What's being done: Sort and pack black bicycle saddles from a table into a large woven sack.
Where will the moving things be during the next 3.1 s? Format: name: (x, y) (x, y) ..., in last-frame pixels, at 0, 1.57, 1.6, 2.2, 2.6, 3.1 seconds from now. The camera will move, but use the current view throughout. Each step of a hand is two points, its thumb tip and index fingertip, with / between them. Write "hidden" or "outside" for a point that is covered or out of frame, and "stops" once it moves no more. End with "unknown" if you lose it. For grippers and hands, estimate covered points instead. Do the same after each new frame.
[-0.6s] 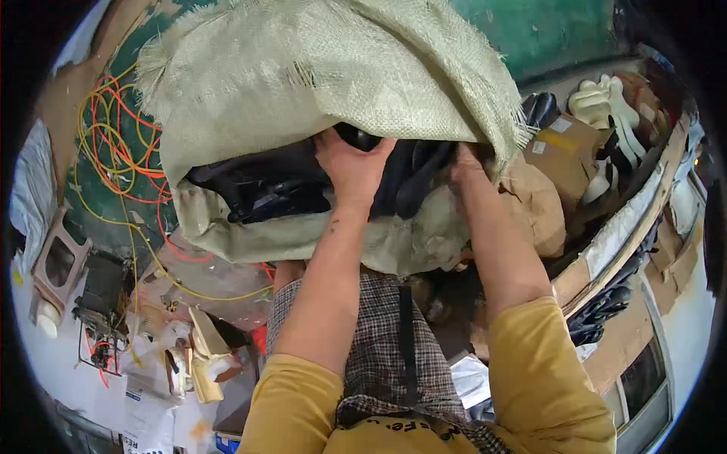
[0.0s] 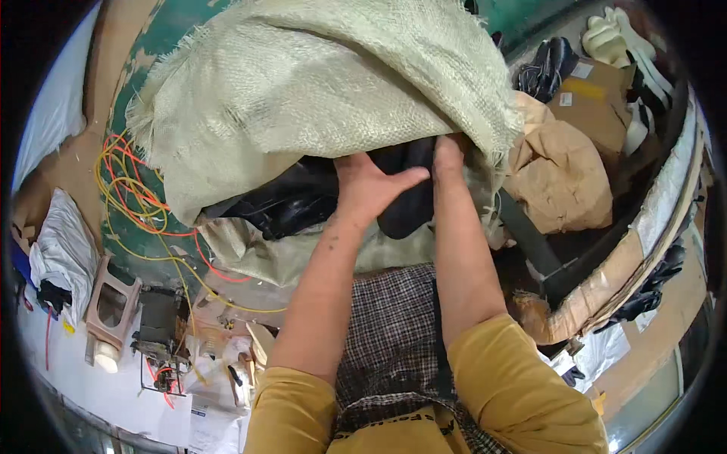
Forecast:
stack of black bicycle saddles: (407, 195) (370, 188) (373, 195) (358, 227) (349, 333) (315, 453)
left hand: (419, 170)/(361, 119) (391, 131)/(357, 107) (382, 147)/(350, 119) (387, 192)/(324, 165) (365, 344)/(323, 307) outside
right hand: (442, 115)/(453, 109) (430, 123)/(438, 116) (423, 133)/(429, 126) (419, 171)/(382, 175) (403, 303)/(370, 293) (408, 412)/(357, 378)

